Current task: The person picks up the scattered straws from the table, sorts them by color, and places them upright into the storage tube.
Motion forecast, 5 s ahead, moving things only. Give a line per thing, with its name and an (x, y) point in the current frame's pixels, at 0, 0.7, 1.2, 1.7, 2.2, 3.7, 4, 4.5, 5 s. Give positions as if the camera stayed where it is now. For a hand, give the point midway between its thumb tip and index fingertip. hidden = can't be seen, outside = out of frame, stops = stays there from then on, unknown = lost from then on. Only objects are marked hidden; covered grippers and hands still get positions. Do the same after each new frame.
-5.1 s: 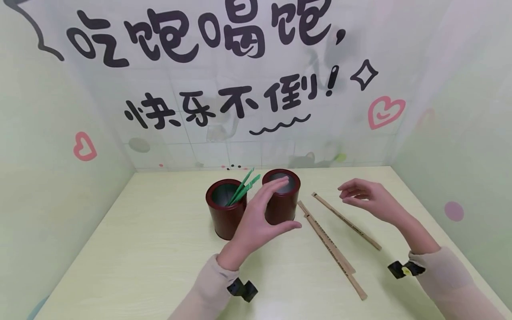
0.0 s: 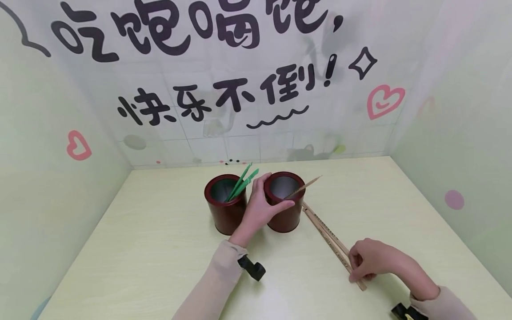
tan paper-wrapped straw: (335, 250) (342, 209) (363, 162) (328, 180) (300, 186) stops
tan paper-wrapped straw: (329, 231) (329, 231) (329, 231) (329, 231) (329, 231) (329, 231) (330, 231) (329, 230) (332, 219)
right hand: (347, 276) (360, 218) (396, 167) (357, 172) (336, 182) (337, 241) (335, 244) (336, 244) (340, 232)

